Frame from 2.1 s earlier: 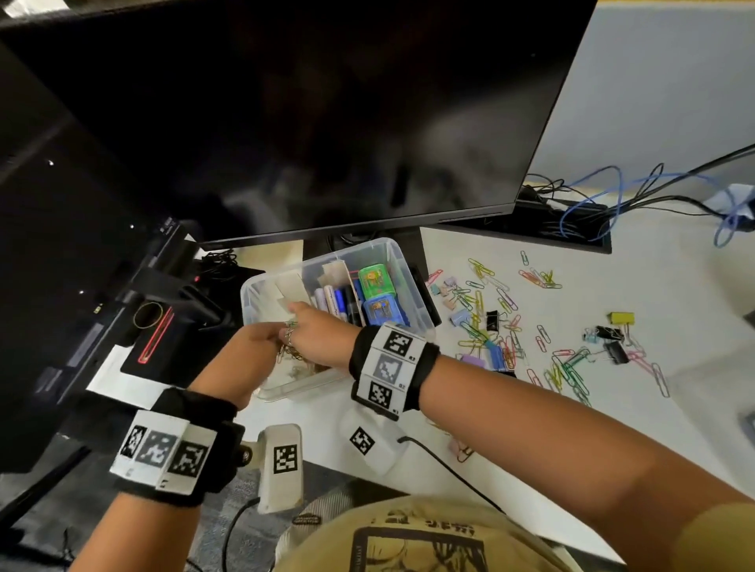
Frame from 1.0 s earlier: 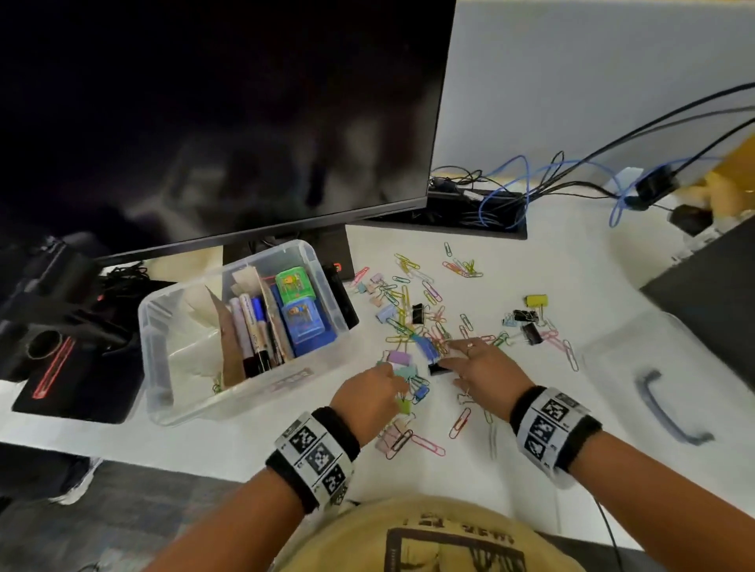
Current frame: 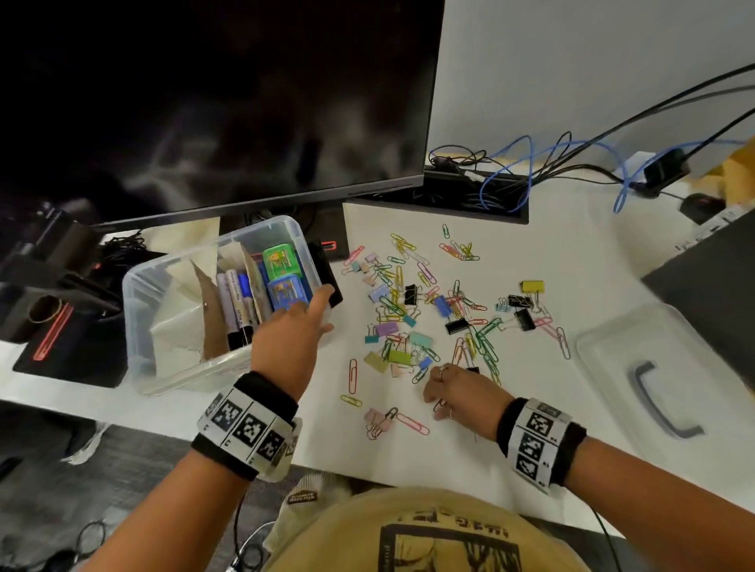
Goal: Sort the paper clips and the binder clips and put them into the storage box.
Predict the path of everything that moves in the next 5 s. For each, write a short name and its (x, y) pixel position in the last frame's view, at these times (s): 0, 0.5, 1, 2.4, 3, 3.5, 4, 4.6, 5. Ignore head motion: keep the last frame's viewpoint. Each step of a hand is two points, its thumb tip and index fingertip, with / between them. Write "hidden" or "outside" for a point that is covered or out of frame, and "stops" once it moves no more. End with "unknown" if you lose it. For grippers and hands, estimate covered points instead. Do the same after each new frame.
clear plastic storage box: (224, 309) (199, 327) (206, 329) stops
black binder clip: hidden hidden hidden (468, 379) (553, 350) stops
pink binder clip: (375, 419) (375, 419) (380, 419) (323, 348) stops
left hand: (332, 318)/(327, 283) (323, 308)/(308, 274) (392, 443)/(396, 412) (414, 407)/(417, 385) (468, 388)/(464, 384) (441, 437)/(444, 369) (396, 430)/(414, 409) (233, 339)/(240, 327) (149, 365)/(169, 351)
right hand: (437, 407)/(427, 396) (446, 426)/(432, 396) (474, 437)/(460, 417) (464, 389)/(463, 363) (532, 453)/(497, 407) (478, 429)/(468, 347) (529, 417)/(497, 395) (385, 331)/(377, 323) (175, 361)/(176, 359)

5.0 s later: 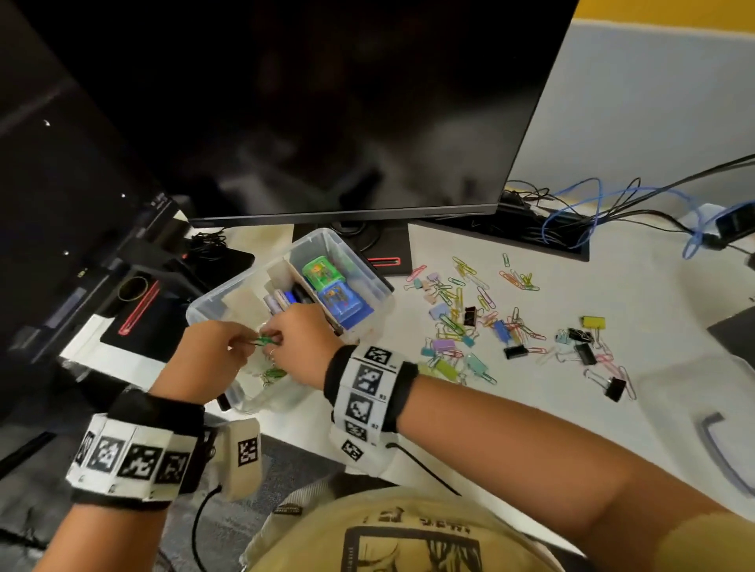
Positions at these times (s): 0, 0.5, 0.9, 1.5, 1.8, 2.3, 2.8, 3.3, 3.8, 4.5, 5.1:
black binder clip: (470, 316) (470, 316) (470, 316) (470, 316) (470, 316) (470, 316) (470, 316) (470, 316) (483, 316) (508, 309) (529, 304)
lime green binder clip: (447, 370) (447, 370) (447, 370) (447, 370) (447, 370) (492, 335) (556, 322) stops
bunch of green paper clips: (264, 341) (270, 357) (274, 371) stops
left hand: (240, 347)/(255, 338) (329, 350)/(342, 338) (435, 371)/(431, 351) (419, 353)/(414, 334) (405, 348)/(415, 328) (441, 353)/(447, 331) (427, 345)/(440, 327) (432, 315)/(447, 298) (435, 327)/(439, 311) (422, 319)/(423, 288) (419, 313)/(432, 285)
right hand: (269, 346)/(267, 345) (451, 344)/(444, 342) (489, 369)/(481, 354) (533, 327)/(519, 317) (467, 354)/(455, 343) (513, 341)/(487, 317) (467, 342)/(473, 334) (518, 322)/(507, 303) (496, 308)/(498, 306) (492, 314)/(489, 309) (463, 313)/(450, 288)

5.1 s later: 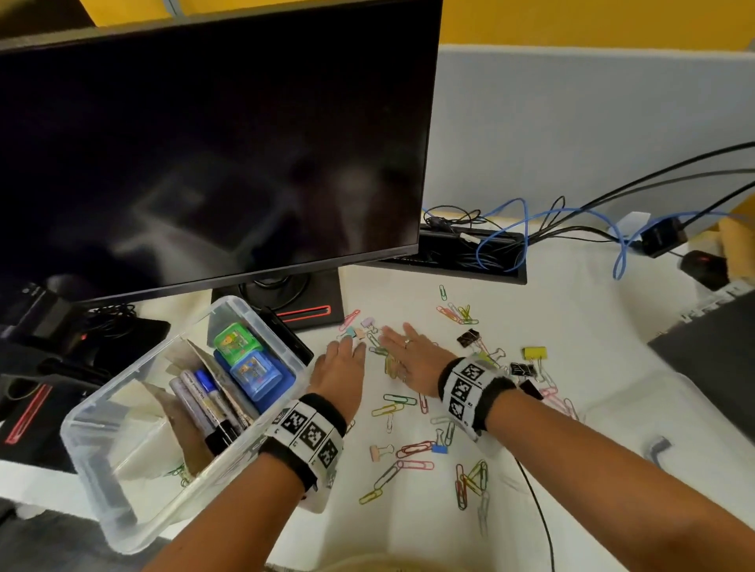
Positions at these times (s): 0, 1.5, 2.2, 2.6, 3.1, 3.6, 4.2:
small blue binder clip: (440, 448) hidden (440, 447) (478, 447) (526, 446) stops
left hand: (348, 372)/(362, 336) (383, 434)/(385, 409) (376, 434)/(376, 417) (389, 379)/(386, 356) (437, 502)/(416, 433) (380, 471)/(378, 441) (332, 447)/(340, 416)
right hand: (397, 363)/(384, 334) (433, 433)/(404, 403) (452, 445)/(442, 440) (529, 447)/(513, 444) (482, 487)/(465, 462) (413, 484)/(391, 437) (436, 424)/(408, 402)

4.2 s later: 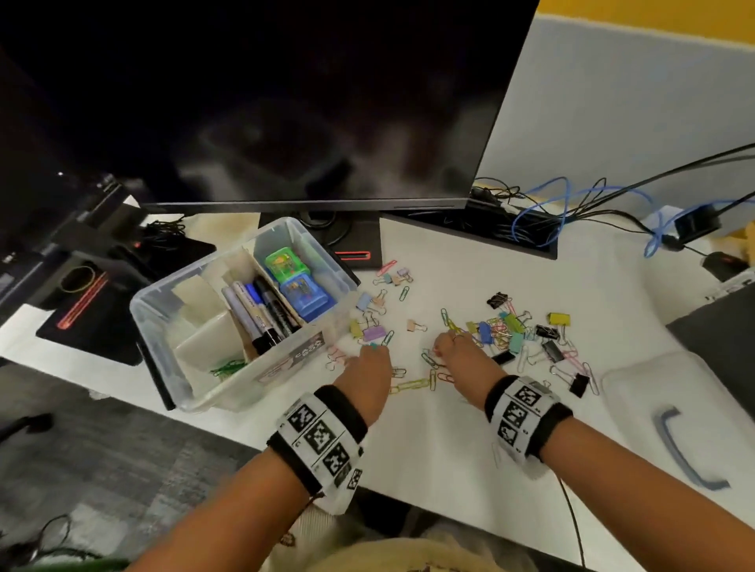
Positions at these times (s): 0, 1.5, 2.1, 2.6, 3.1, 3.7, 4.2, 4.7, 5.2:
left hand: (369, 366)/(377, 344) (235, 346)/(242, 341) (386, 402)/(384, 361) (401, 364)/(415, 357) (371, 352)/(386, 327) (371, 345)/(388, 328) (370, 341)/(376, 330) (420, 357)/(425, 358) (410, 329)/(416, 323)
right hand: (464, 363)/(438, 344) (369, 334)/(364, 336) (445, 390)/(420, 361) (468, 377)/(449, 366) (424, 324)/(413, 307) (420, 283)/(410, 260) (434, 330)/(400, 306) (464, 342)/(426, 312) (478, 395)/(437, 358)

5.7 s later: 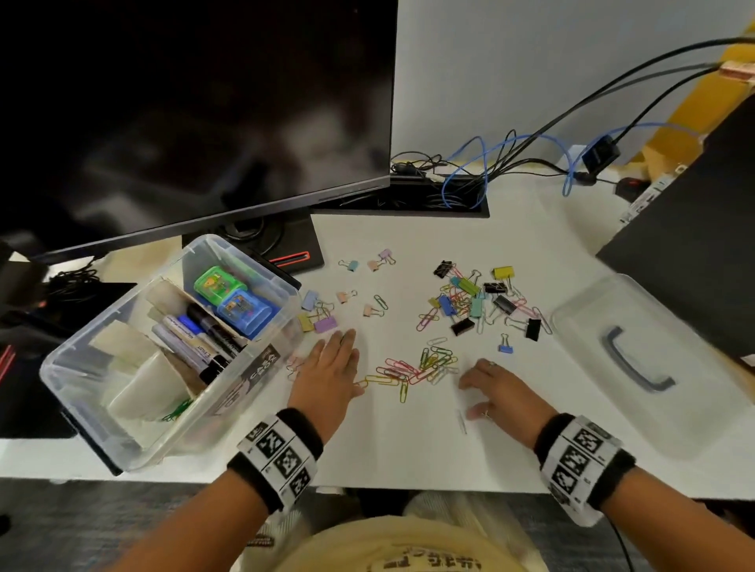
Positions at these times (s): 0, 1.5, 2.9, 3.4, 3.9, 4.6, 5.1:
bunch of colored paper clips: (410, 370) (410, 370) (406, 384) (364, 368) (138, 385) hidden hidden
left hand: (356, 402)/(345, 360) (385, 374)/(381, 340) (376, 382)/(384, 361) (346, 373)/(350, 354) (141, 388)/(153, 373) (110, 381)/(123, 350) (383, 407)/(393, 354)
right hand: (468, 408)/(456, 384) (489, 385)/(486, 349) (428, 381)/(415, 362) (429, 354)/(410, 335) (309, 320)/(308, 321) (145, 401)/(141, 365) (417, 408)/(416, 332)

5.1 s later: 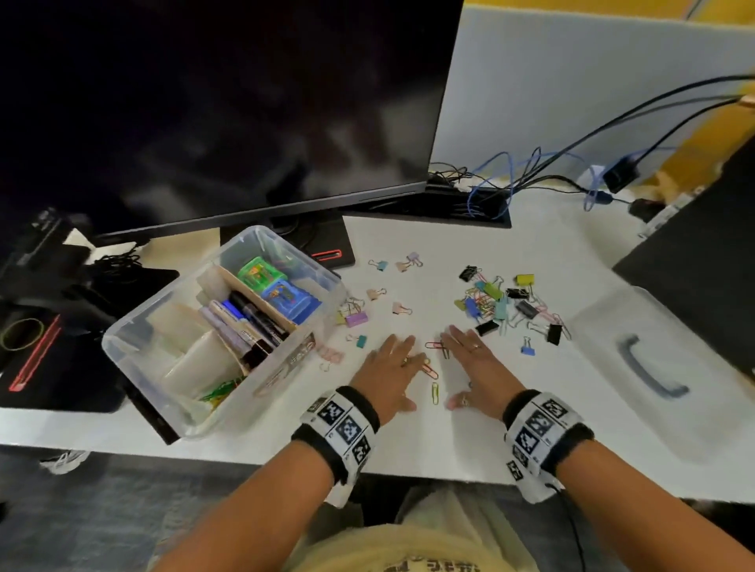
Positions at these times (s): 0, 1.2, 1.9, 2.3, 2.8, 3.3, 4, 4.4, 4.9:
left hand: (412, 399)/(421, 349) (387, 385)/(393, 388) (400, 362)/(401, 348) (408, 327)/(399, 320) (417, 367)/(386, 368) (382, 378)/(373, 376) (375, 383)/(377, 374) (360, 382)/(381, 375) (226, 365)/(243, 372)
right hand: (443, 403)/(444, 330) (480, 375)/(461, 364) (477, 376)/(467, 361) (474, 344)/(471, 331) (428, 372)/(443, 373) (436, 365)/(434, 352) (461, 360)/(449, 351) (438, 399)/(433, 387) (327, 371)/(333, 372)

